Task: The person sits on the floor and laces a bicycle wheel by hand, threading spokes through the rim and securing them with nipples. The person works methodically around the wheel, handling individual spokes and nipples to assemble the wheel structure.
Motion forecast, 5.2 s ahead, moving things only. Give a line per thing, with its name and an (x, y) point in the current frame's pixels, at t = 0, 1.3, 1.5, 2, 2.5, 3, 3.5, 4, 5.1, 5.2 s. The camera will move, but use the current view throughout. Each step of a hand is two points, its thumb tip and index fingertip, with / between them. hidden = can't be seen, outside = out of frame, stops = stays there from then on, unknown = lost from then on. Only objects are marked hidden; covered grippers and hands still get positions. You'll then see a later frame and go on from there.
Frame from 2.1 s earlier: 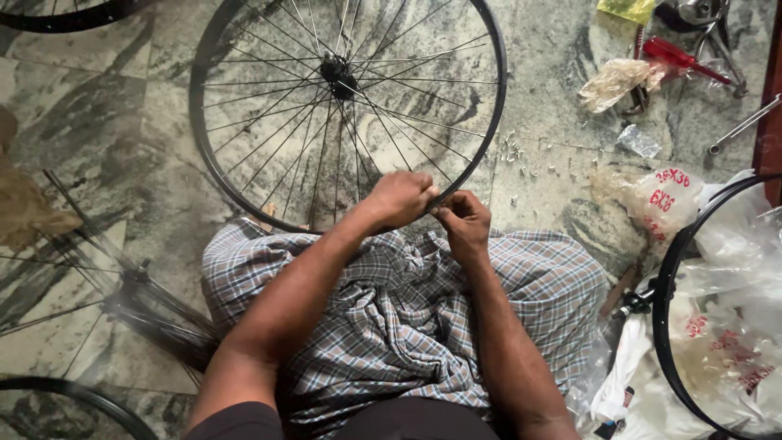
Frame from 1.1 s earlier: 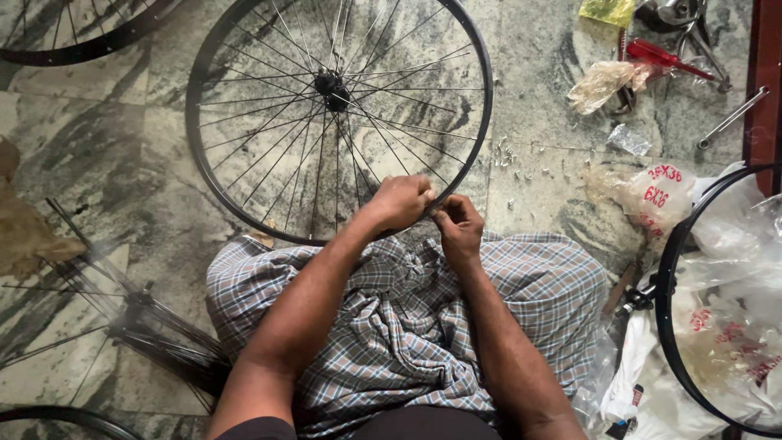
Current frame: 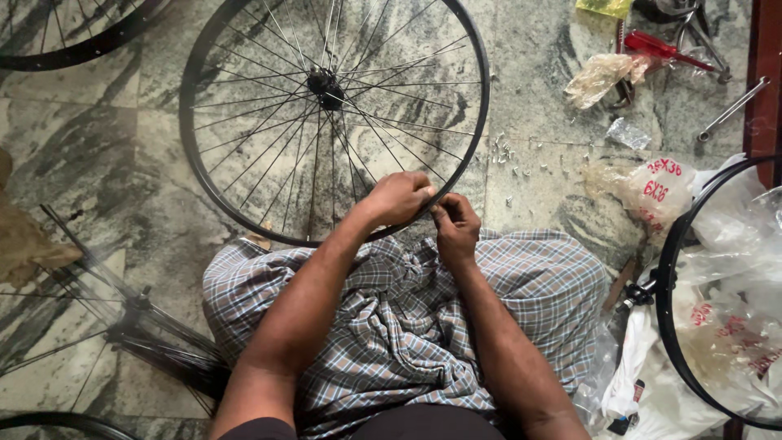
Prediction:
left hand: (438, 189)/(429, 194) (428, 194)/(421, 198) (433, 185)/(423, 194) (437, 189)/(430, 194) (430, 185)/(417, 201) (408, 205)/(398, 211) (365, 195)/(350, 173) (368, 97)/(354, 112) (403, 185)/(400, 198) (407, 188)/(404, 197)
right hand: (434, 207)/(438, 202) (434, 209)/(439, 203) (437, 206)/(441, 202) (433, 209)/(438, 199) (434, 209)/(438, 202) (446, 202)/(448, 202) (477, 186)/(478, 178) (480, 181)/(481, 176) (449, 191)/(446, 190) (448, 191)/(446, 189)

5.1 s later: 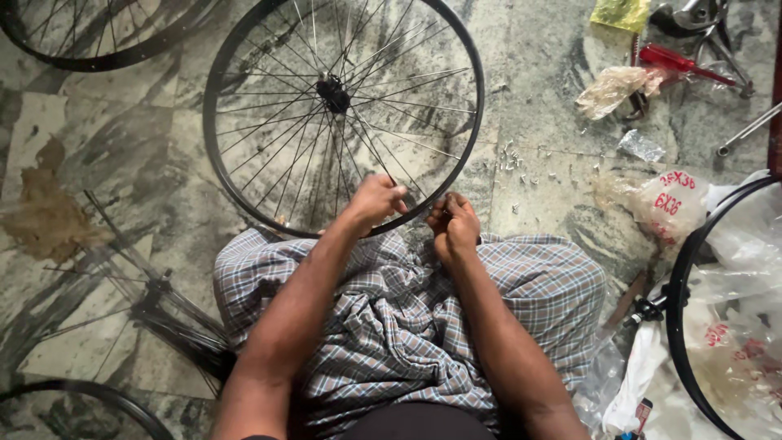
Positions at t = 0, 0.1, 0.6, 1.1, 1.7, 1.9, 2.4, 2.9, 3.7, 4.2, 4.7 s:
left hand: (405, 188)/(402, 200) (409, 190)/(406, 199) (417, 194)/(412, 198) (422, 188)/(414, 194) (423, 188)/(415, 192) (424, 188)/(415, 189) (427, 195)/(424, 204) (422, 191)/(414, 199) (436, 204)/(432, 206) (435, 188)/(419, 199) (433, 200)/(430, 205)
right hand: (453, 195)/(450, 194) (451, 195)/(449, 193) (433, 216)/(434, 210) (434, 219)/(433, 215) (426, 219)/(432, 216) (430, 216)/(435, 214) (430, 216)/(442, 216) (437, 211)/(447, 211) stops

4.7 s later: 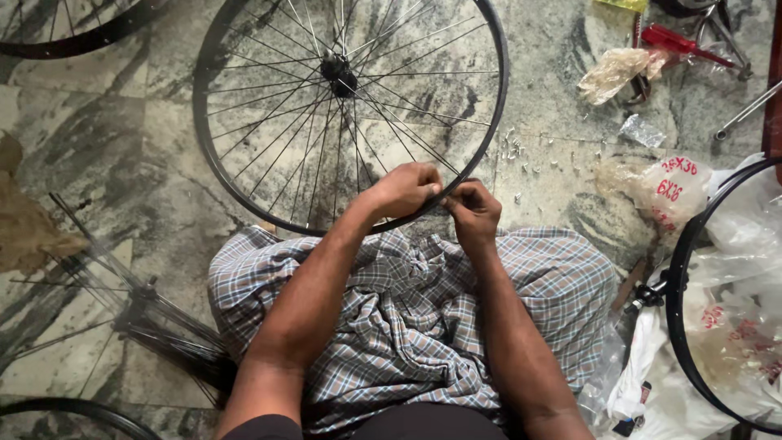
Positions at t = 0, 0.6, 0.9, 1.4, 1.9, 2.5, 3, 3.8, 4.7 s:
left hand: (438, 188)/(434, 194) (445, 179)/(429, 192) (428, 171)/(426, 180) (443, 180)/(428, 189) (443, 179)/(428, 196) (445, 180)/(429, 190) (447, 171)/(436, 179) (414, 191)/(417, 192) (412, 198)/(413, 187)
right hand: (444, 201)/(451, 198) (445, 199)/(451, 194) (443, 202)/(451, 198) (441, 202)/(449, 195) (443, 203)/(452, 195) (440, 204)/(450, 197) (440, 202)/(449, 197) (488, 197)/(487, 188) (456, 189)/(457, 185)

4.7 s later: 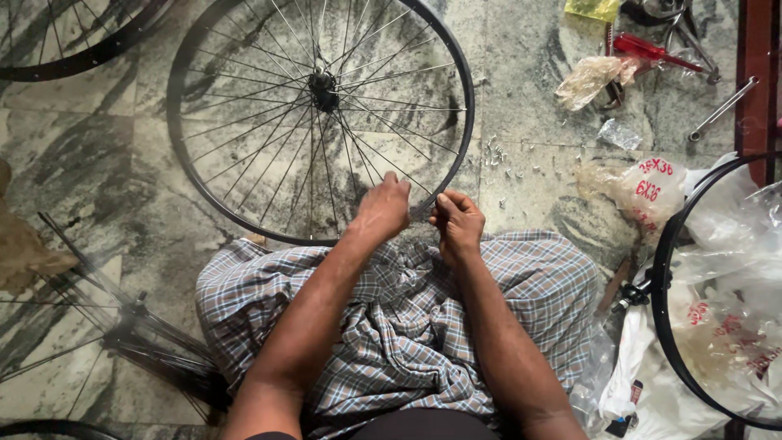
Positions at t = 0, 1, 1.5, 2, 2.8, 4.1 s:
left hand: (399, 207)/(400, 196) (421, 191)/(417, 203) (425, 191)/(420, 201) (423, 190)/(419, 201) (421, 189)/(420, 194) (415, 198)/(413, 198)
right hand: (442, 197)/(442, 193) (431, 213)/(433, 208) (426, 211)/(428, 209) (426, 206)/(427, 210) (422, 211)/(422, 202) (419, 211)/(420, 208)

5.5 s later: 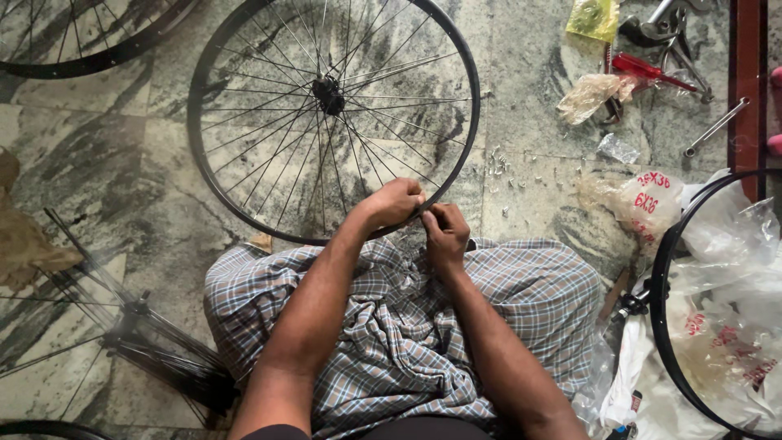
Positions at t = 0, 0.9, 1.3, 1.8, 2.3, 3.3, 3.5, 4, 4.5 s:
left hand: (425, 197)/(421, 202) (427, 198)/(420, 207) (429, 200)/(425, 205) (422, 197)/(414, 203) (419, 201)/(415, 214) (366, 206)/(359, 206) (376, 173)/(365, 176) (378, 114)/(373, 116) (385, 139)/(390, 135)
right hand: (425, 214)/(428, 211) (425, 215)/(428, 212) (425, 218)/(429, 214) (452, 203)/(454, 198) (477, 202)/(473, 197) (466, 183)/(469, 182) (459, 183)/(463, 183) (451, 188)/(454, 190) (446, 192)/(451, 194)

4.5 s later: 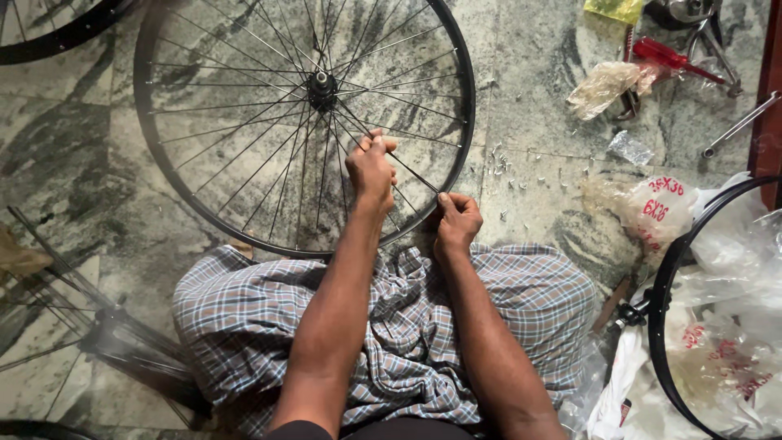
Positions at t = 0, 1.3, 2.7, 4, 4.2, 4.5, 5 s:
black spoked bicycle wheel: (312, 93) (324, 93) (336, 88) (337, 91) stops
left hand: (379, 139)/(384, 135) (348, 151)/(360, 152) (412, 195)/(402, 192) (428, 195)/(420, 205) (428, 202)/(418, 206) (425, 199)/(415, 185) (432, 205)/(425, 207)
right hand: (443, 194)/(447, 197) (446, 185)/(449, 189) (452, 209)/(451, 204) (431, 223)/(441, 221) (436, 222)/(441, 217) stops

